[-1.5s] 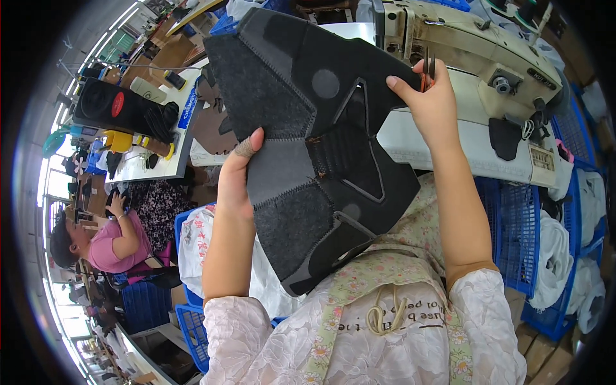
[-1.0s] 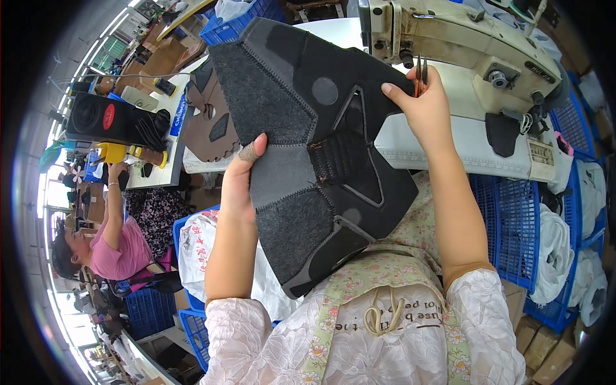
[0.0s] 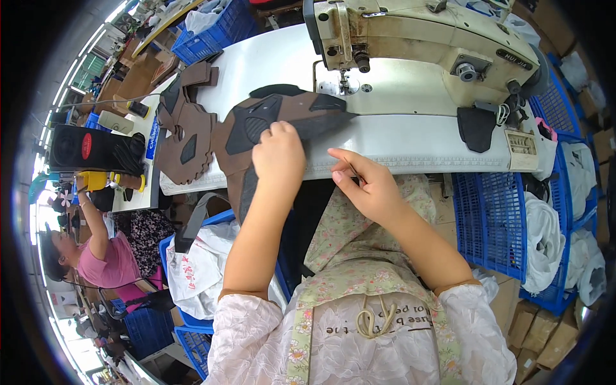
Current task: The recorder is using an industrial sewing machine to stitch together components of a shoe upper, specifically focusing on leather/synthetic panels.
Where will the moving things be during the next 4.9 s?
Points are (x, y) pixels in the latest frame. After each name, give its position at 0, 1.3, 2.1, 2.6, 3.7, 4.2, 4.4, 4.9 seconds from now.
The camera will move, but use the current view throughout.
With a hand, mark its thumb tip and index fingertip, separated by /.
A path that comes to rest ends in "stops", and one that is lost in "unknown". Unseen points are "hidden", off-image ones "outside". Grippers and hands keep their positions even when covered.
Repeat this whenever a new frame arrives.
stitched brown and black shoe upper: (265, 130) (276, 130) (304, 122) (322, 118) (330, 118) stops
orange-handled thread snips: (354, 173) (324, 125) (327, 132) (352, 125) (363, 120) (363, 120) (364, 112) (369, 110)
left hand: (287, 141)/(283, 133) (245, 115)/(225, 108) (275, 104)/(247, 93) (298, 96)/(270, 87) (305, 90)/(283, 85) stops
right hand: (337, 175)/(333, 155) (307, 124)/(318, 112) (330, 137)/(331, 110) (353, 124)/(355, 102) (361, 121)/(363, 95) (360, 120)/(364, 98) (359, 115)/(364, 97) (359, 116)/(369, 100)

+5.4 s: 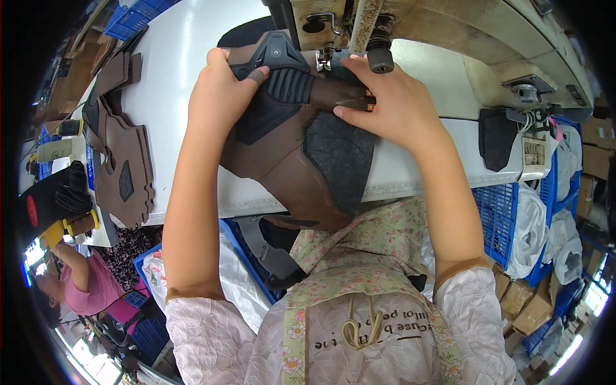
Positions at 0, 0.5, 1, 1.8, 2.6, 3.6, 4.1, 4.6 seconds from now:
stitched brown and black shoe upper: (302, 111) (303, 110) (301, 109) (299, 106) (298, 101) (299, 101) (297, 99) (292, 102)
orange-handled thread snips: (359, 100) (352, 99) (350, 96) (363, 104) (364, 94) (368, 97) (368, 94) (600, 163)
left hand: (262, 69)/(229, 63) (263, 69)/(231, 61) (262, 66)/(227, 58) (260, 65)/(228, 59) (263, 61)/(222, 46) stops
right hand: (344, 110)/(359, 82) (344, 114)/(355, 88) (344, 112)/(354, 89) (340, 109)/(360, 74) (336, 101)/(356, 75) (339, 99)/(356, 78) (337, 98)/(357, 79) (598, 135)/(599, 137)

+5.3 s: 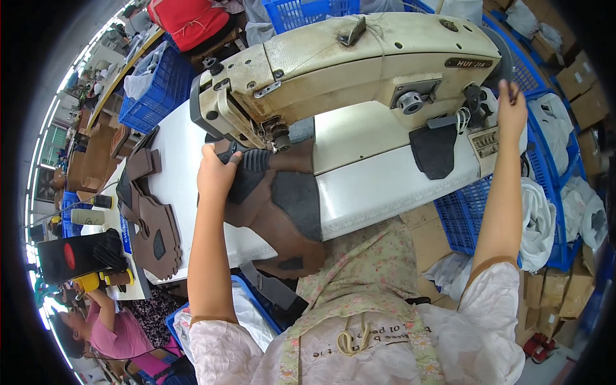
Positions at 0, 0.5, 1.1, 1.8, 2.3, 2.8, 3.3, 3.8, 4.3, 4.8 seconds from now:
stitched brown and black shoe upper: (269, 179) (271, 177) (271, 176) (261, 186) (273, 177) (256, 183) (234, 201) stops
orange-handled thread snips: (513, 95) (517, 99) (526, 103) (418, 140) (298, 189) (297, 195) (279, 197) (272, 179) (268, 173) (265, 174)
left hand: (238, 154)/(214, 148) (240, 153)/(216, 147) (240, 151)/(216, 146) (248, 153)/(224, 150) (248, 151)/(223, 151) (227, 159)/(204, 154) (209, 181)/(185, 171) stops
right hand: (494, 82)/(503, 83) (507, 83)/(512, 83) (513, 84)/(517, 81) (217, 160)/(247, 107) (281, 178)/(278, 168) (301, 194)/(294, 169) (262, 211)/(273, 184) (269, 187)/(273, 177) (265, 180)/(271, 171) (262, 181)/(265, 174)

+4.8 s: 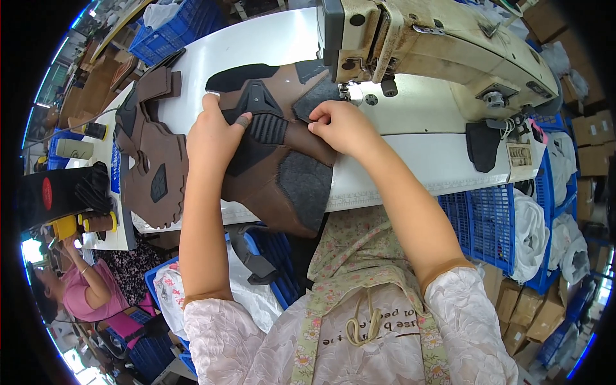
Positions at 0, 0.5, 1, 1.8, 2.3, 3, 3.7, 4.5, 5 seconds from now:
stitched brown and black shoe upper: (276, 143) (276, 143) (276, 144) (271, 144) (247, 145) (214, 149) (215, 149) (239, 160) (157, 262)
orange-handled thread snips: (316, 120) (317, 121) (314, 117) (326, 111) (307, 110) hidden hidden (340, 140) (344, 136)
left hand: (246, 116)/(214, 100) (249, 115)/(216, 103) (246, 116)/(214, 102) (240, 116)/(211, 107) (205, 119)/(202, 125) (185, 119)/(196, 120) (187, 118)/(197, 119) (173, 136)/(182, 137) (96, 297)/(101, 282)
right hand: (311, 128)/(315, 121) (310, 129)/(316, 119) (309, 124)/(316, 114) (316, 113)/(325, 103) (313, 115)/(306, 103) (289, 130)/(289, 125) (284, 127)/(280, 124) (335, 146)/(338, 131) (335, 148)/(336, 126)

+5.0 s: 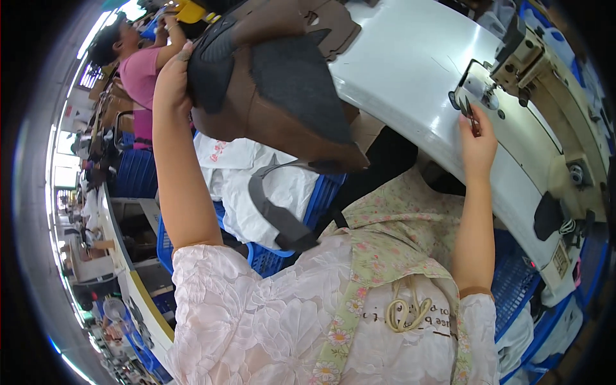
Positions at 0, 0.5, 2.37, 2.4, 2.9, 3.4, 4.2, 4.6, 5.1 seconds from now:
stitched brown and black shoe upper: (265, 72) (238, 83) (238, 88) (237, 90) (263, 86) (231, 108) (232, 105) (258, 99) (111, 244)
orange-handled thread snips: (471, 116) (372, 172) (373, 164) (372, 164) (392, 76) (371, 89) (349, 61) (420, 77) (390, 104)
left hand: (189, 44)/(203, 44) (173, 74)/(189, 68) (182, 72)/(198, 65) (184, 74)/(200, 66) (190, 83)/(204, 75) (200, 92)/(217, 86) (207, 95)/(221, 81) (198, 93)/(214, 85) (83, 272)/(86, 263)
right hand: (460, 117)/(470, 106) (363, 186)/(359, 161) (376, 184)/(370, 152) (375, 186)/(368, 153) (387, 89)/(390, 65) (374, 61)/(360, 41) (357, 39)/(334, 26) (425, 41)/(411, 18) (384, 85)/(379, 68)

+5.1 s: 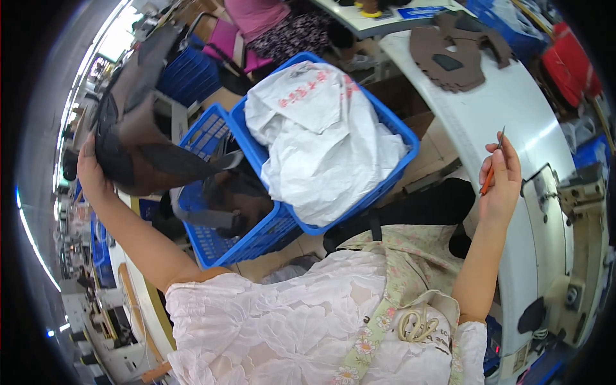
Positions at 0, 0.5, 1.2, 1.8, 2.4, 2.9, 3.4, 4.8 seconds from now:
stitched brown and black shoe upper: (135, 125) (214, 189) hidden hidden hidden hidden hidden hidden
orange-handled thread snips: (494, 166) (464, 178) (510, 220) (526, 262) (546, 220) (556, 216) (518, 351) (545, 353)
brown leather panel with notched edge: (450, 50) (450, 50) (443, 55) outside (442, 51) (436, 96) (441, 102) (449, 126)
left hand: (88, 138)/(96, 130) (181, 176)/(174, 180) (465, 85)/(453, 53) outside (471, 82)/(468, 56) (466, 115)/(466, 104) (472, 107)/(475, 104) (477, 139)/(479, 135)
right hand: (500, 150)/(501, 133) (466, 166)/(469, 154) (477, 227)/(489, 213) (487, 253)/(499, 242) (522, 211)/(527, 208) (523, 189)/(528, 181) (511, 354)/(518, 348) (510, 292)/(534, 297)

